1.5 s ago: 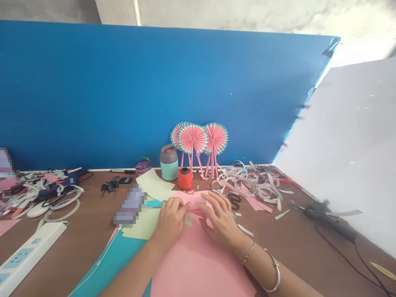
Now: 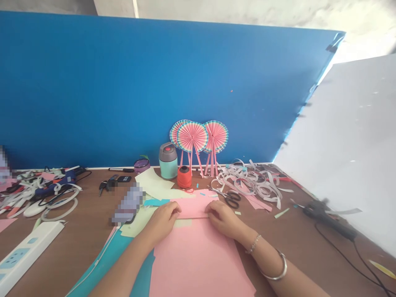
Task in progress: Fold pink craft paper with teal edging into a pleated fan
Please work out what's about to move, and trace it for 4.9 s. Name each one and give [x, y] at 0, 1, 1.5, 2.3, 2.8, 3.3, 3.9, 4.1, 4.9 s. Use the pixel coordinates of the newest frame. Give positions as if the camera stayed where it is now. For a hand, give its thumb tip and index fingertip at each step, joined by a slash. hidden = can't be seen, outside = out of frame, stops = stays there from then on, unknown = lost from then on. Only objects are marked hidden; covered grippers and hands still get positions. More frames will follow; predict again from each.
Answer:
pink pleated paper with teal edging: [192, 209] [192, 208] [192, 208] [190, 197] [184, 194] [193, 208] stops
left hand: [175, 213]/[180, 216] [175, 213]/[181, 218] [177, 218]/[193, 221] [165, 205]/[173, 205] [181, 202]/[183, 205] [181, 212]/[194, 209] [176, 213]/[180, 218] [174, 212]/[180, 215] [174, 211]/[179, 213]
right hand: [214, 215]/[207, 216] [212, 214]/[206, 214] [207, 218]/[193, 218] [210, 207]/[204, 207] [202, 222]/[192, 217] [204, 213]/[200, 214] [211, 218]/[200, 217] [211, 215]/[205, 216] [211, 211]/[206, 213]

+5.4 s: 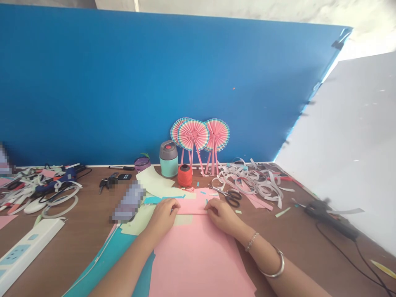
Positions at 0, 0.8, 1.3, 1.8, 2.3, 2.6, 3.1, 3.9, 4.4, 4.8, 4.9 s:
pink pleated paper with teal edging: [192, 207] [193, 207] [194, 207] [192, 207] [190, 208] [190, 198] [189, 193] [193, 206] stops
left hand: [175, 209]/[180, 211] [179, 213]/[194, 213] [179, 214]/[192, 215] [171, 216]/[187, 215] [163, 214]/[180, 215] [161, 202]/[170, 193] [185, 203]/[191, 207] [180, 210]/[186, 212] [175, 211]/[183, 214] [175, 208]/[182, 211] [175, 208]/[181, 210]
right hand: [212, 211]/[206, 212] [210, 216]/[192, 213] [208, 216]/[192, 213] [211, 215]/[200, 217] [211, 215]/[202, 217] [210, 208]/[202, 206] [202, 219]/[191, 216] [206, 211]/[202, 215] [211, 211]/[205, 210] stops

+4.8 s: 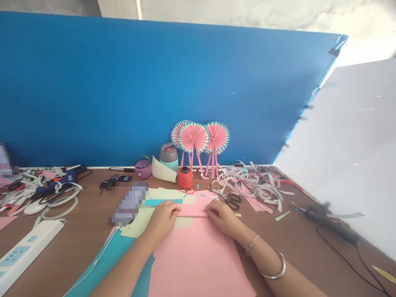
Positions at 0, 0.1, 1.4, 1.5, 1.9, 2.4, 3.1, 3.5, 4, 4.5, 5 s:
pink pleated paper with teal edging: [192, 211] [193, 211] [191, 211] [190, 211] [187, 206] [185, 202] [194, 212] stops
left hand: [175, 210]/[181, 214] [174, 210]/[181, 212] [172, 214]/[188, 218] [167, 214]/[182, 218] [161, 207]/[174, 200] [185, 203]/[188, 211] [184, 216]/[195, 212] [178, 215]/[182, 219] [175, 214]/[181, 220] [177, 212]/[182, 218] [176, 211]/[181, 216]
right hand: [210, 211]/[206, 215] [210, 211]/[206, 214] [209, 217]/[196, 217] [213, 216]/[199, 218] [208, 214]/[199, 215] [203, 219]/[193, 217] [204, 214]/[198, 217] [208, 217]/[199, 218] [212, 215]/[206, 218] stops

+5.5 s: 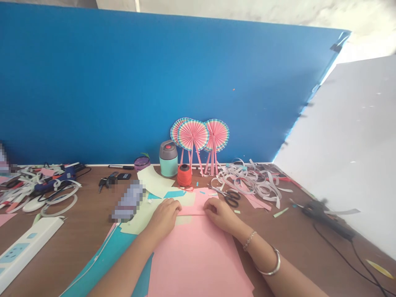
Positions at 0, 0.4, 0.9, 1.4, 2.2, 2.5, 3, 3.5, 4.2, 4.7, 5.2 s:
pink pleated paper with teal edging: [192, 210] [192, 210] [188, 211] [185, 196] [192, 201] [193, 212] [192, 213] [191, 213] [191, 213] [190, 213] [187, 212]
left hand: [175, 209]/[180, 214] [177, 213]/[193, 215] [165, 213]/[179, 220] [175, 208]/[181, 210] [182, 207]/[191, 201] [184, 213]/[191, 215] [177, 212]/[182, 219] [174, 211]/[181, 218] [171, 211]/[178, 217] [172, 216]/[188, 220] [159, 212]/[174, 217]
right hand: [211, 211]/[205, 212] [207, 214]/[195, 216] [214, 216]/[203, 217] [206, 207]/[201, 207] [205, 214]/[193, 203] [204, 211]/[198, 215] [209, 212]/[202, 213] [207, 210]/[203, 215] [208, 211]/[205, 211] [206, 215]/[192, 216] [212, 214]/[200, 214]

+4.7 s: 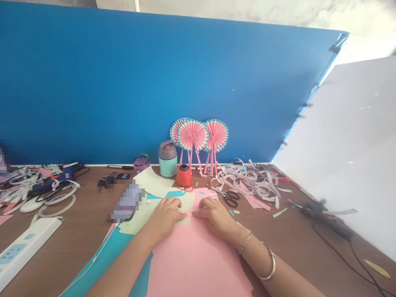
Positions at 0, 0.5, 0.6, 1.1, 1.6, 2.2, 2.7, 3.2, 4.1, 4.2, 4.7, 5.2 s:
pink pleated paper with teal edging: [190, 214] [186, 213] [185, 209] [182, 194] [182, 195] [192, 211] [192, 214] [191, 216] [190, 214] stops
left hand: [171, 216]/[188, 220] [159, 213]/[173, 217] [157, 207]/[172, 205] [186, 204]/[189, 209] [180, 206]/[183, 199] [185, 215]/[193, 213] [182, 214]/[183, 221] [184, 215]/[187, 222] [174, 212]/[178, 221] [175, 214]/[180, 220] [171, 215]/[176, 222] [170, 212]/[173, 218]
right hand: [206, 216]/[192, 216] [211, 215]/[199, 215] [210, 212]/[199, 213] [205, 211]/[196, 208] [208, 214]/[195, 209] [203, 211]/[197, 213] [206, 214]/[201, 216] [202, 215]/[196, 218] [206, 210]/[203, 214] [206, 211]/[203, 215] [208, 212]/[202, 216] [208, 210]/[204, 214]

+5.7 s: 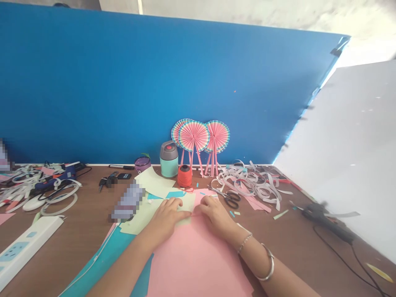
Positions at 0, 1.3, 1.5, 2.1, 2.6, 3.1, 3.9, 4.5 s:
pink pleated paper with teal edging: [192, 214] [179, 197] [176, 201] [182, 203] [184, 204] [188, 202] [189, 195] [194, 199]
left hand: [173, 215]/[192, 215] [190, 206]/[191, 208] [186, 201]/[187, 197] [188, 207]/[190, 202] [188, 209]/[189, 202] [186, 203]/[186, 207] [172, 193]/[169, 188] [164, 197]/[163, 188]
right hand: [206, 212]/[195, 213] [202, 211]/[195, 209] [202, 214]/[191, 212] [203, 211]/[203, 214] [202, 214]/[200, 218] [201, 212]/[198, 208] [208, 203]/[204, 204] [212, 203]/[210, 205]

